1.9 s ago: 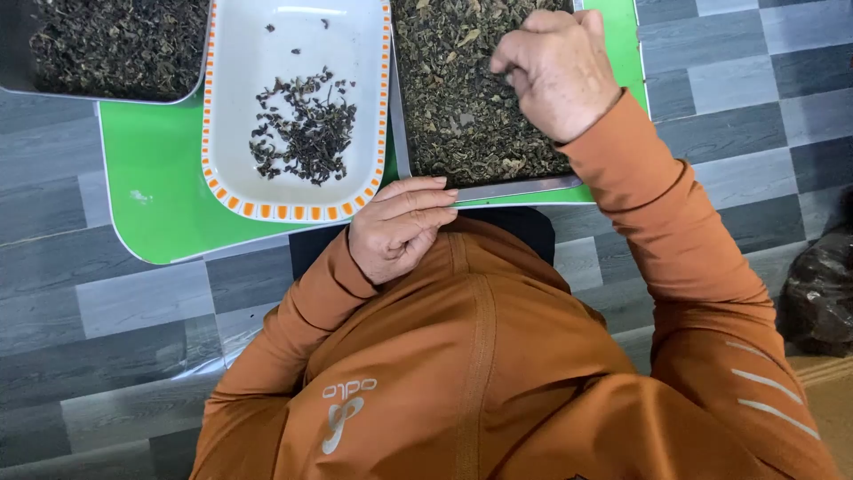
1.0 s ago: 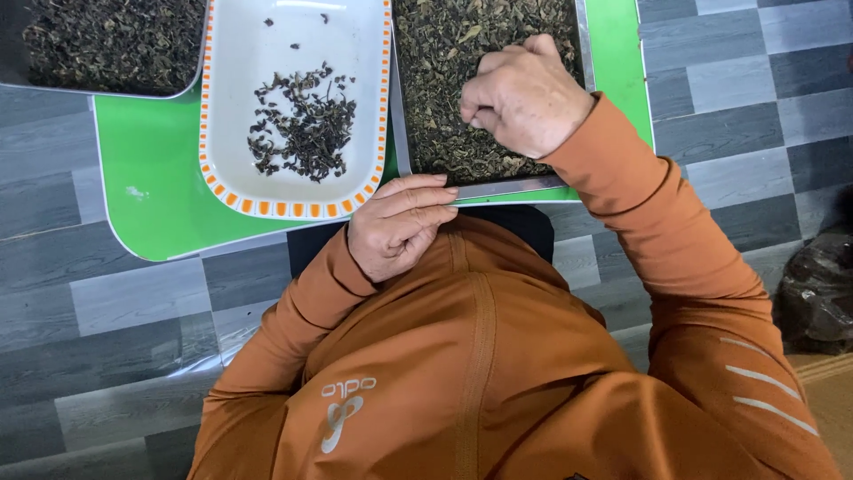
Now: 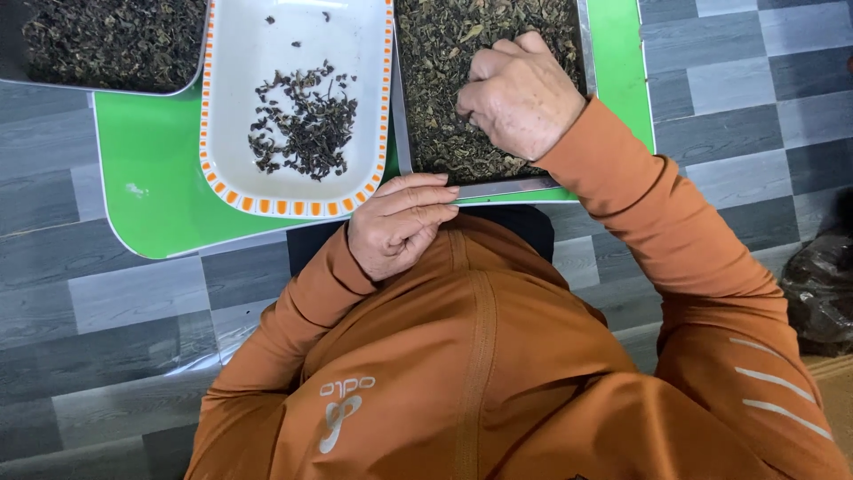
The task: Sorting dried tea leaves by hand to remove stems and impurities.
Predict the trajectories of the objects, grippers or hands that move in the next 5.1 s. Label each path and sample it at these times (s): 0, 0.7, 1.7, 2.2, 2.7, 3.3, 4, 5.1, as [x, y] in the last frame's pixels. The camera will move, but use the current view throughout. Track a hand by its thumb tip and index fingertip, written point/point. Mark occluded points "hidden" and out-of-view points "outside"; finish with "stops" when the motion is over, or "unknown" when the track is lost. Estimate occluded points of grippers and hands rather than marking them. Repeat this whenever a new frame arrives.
small dark tea leaf fragment: hidden hidden [496, 44] [489, 62] [481, 67] hidden hidden hidden
right hand: [474, 106]/[465, 113] [479, 106]/[471, 107] [503, 51]/[500, 46] [502, 61]/[489, 55] [502, 74]/[483, 57] [549, 53]/[478, 27] [393, 47]/[407, 48] [493, 103]/[447, 95]

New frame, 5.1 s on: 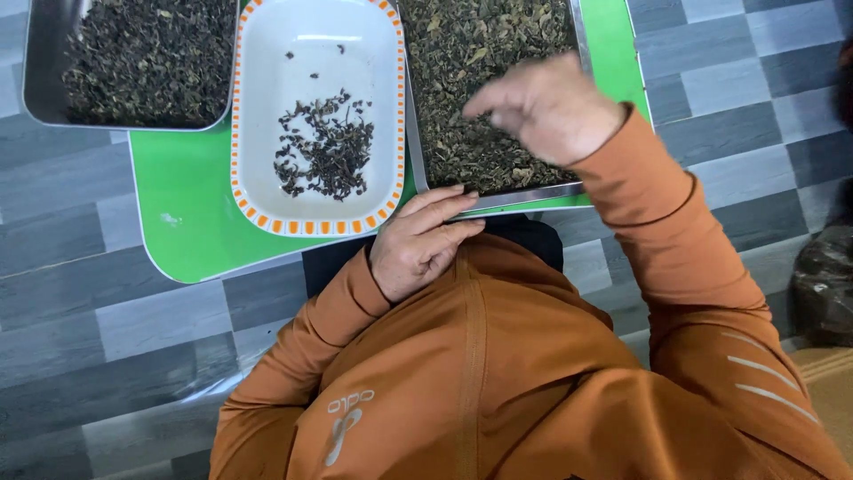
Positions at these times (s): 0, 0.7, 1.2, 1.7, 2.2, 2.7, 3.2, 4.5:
left hand: [456, 234]/[482, 226] [472, 222]/[489, 216] [437, 264]/[450, 250] [436, 222]/[438, 220] [420, 218]/[423, 205] [371, 266]/[371, 257] [463, 204]/[477, 190] [474, 215]/[489, 207]
right hand: [499, 118]/[455, 112] [532, 96]/[490, 88] [530, 120]/[517, 106] [523, 127]/[520, 118] [543, 122]/[540, 114] [521, 101]/[487, 86] [538, 77]/[523, 81] [520, 131]/[516, 92]

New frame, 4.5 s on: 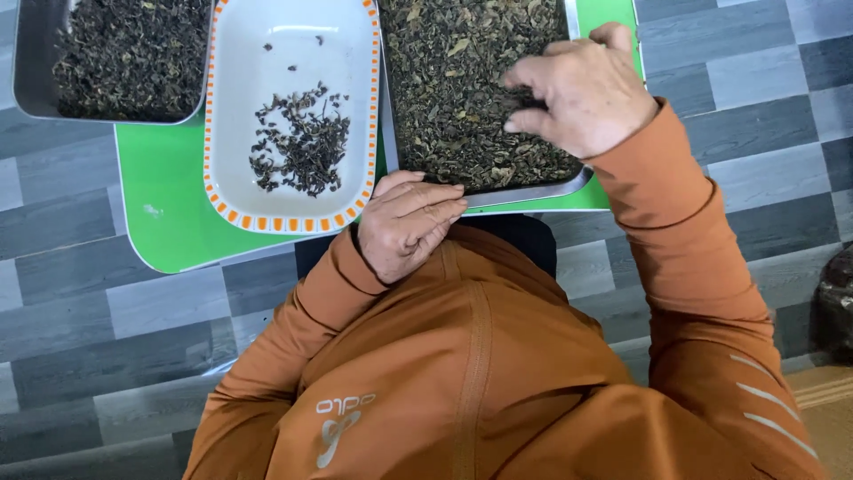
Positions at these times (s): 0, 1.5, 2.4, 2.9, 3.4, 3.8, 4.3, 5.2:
right hand: [509, 127]/[506, 86] [478, 85]/[459, 84] [495, 83]/[483, 57] [492, 85]/[477, 79] [505, 54]/[498, 52] [507, 52]/[496, 48] [509, 57]/[487, 42] [504, 44]/[493, 37]

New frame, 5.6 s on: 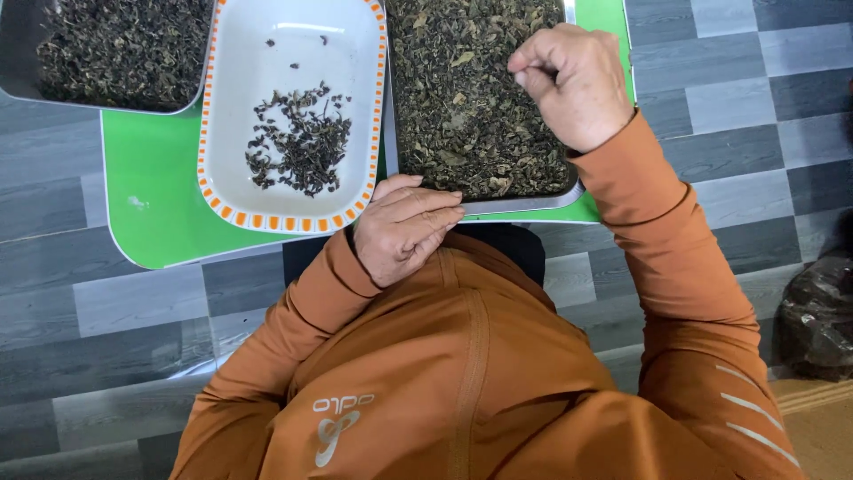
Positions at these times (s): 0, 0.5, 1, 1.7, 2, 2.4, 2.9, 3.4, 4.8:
right hand: [520, 68]/[514, 71] [486, 73]/[480, 77] [496, 77]/[489, 81] [520, 54]/[506, 59] [367, 63]/[364, 70] [345, 34]/[354, 49] [472, 126]/[454, 130] [522, 90]/[510, 85] [500, 85]/[484, 87]

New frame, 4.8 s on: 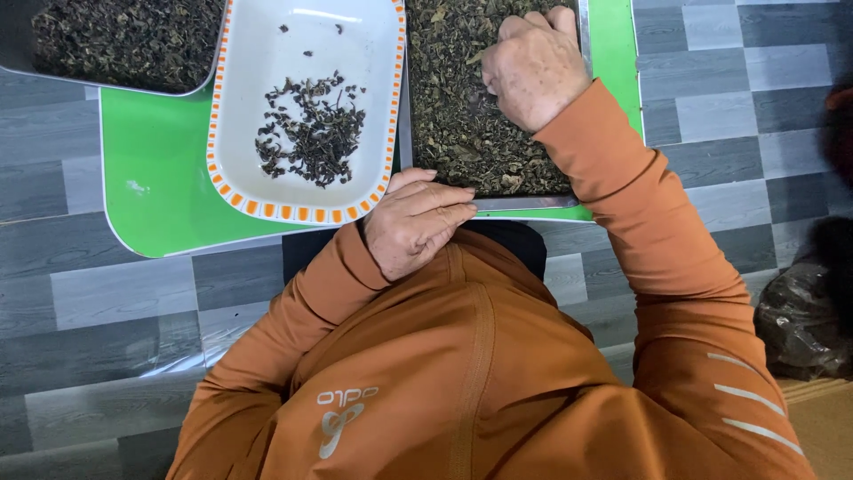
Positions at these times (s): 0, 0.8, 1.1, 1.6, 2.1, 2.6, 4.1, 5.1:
right hand: [509, 87]/[493, 88] [490, 99]/[491, 91] [520, 66]/[518, 70] [377, 76]/[381, 75] [437, 59]/[438, 66] [504, 84]/[507, 97] [461, 109]/[454, 105] [489, 81]/[490, 72]

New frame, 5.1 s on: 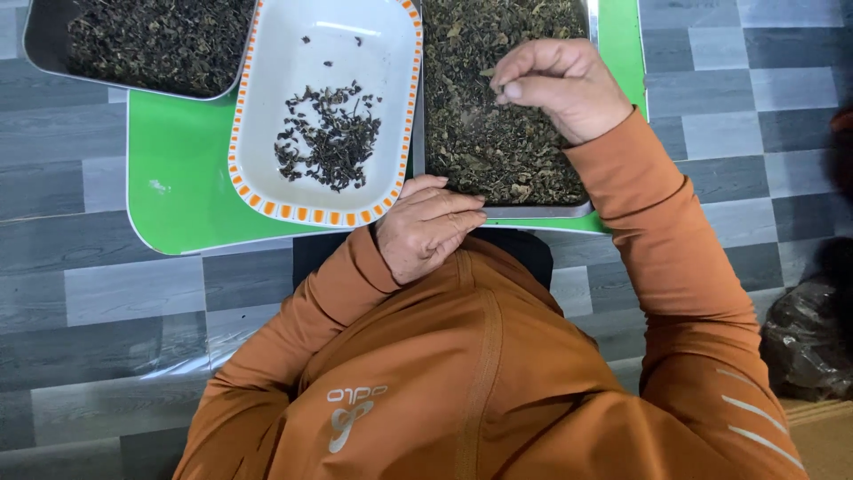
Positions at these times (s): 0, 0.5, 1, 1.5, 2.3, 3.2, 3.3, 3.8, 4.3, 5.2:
small dark tea leaf fragment: [498, 91] [404, 94] hidden hidden hidden hidden hidden hidden hidden hidden
right hand: [502, 92]/[504, 84] [406, 94]/[400, 86] [444, 55]/[445, 71] [523, 78]/[493, 87] [503, 92]/[483, 94] [489, 90]/[486, 87] [487, 88]/[488, 93] [487, 82]/[463, 83] [478, 96]/[474, 93] [486, 87]/[477, 86]

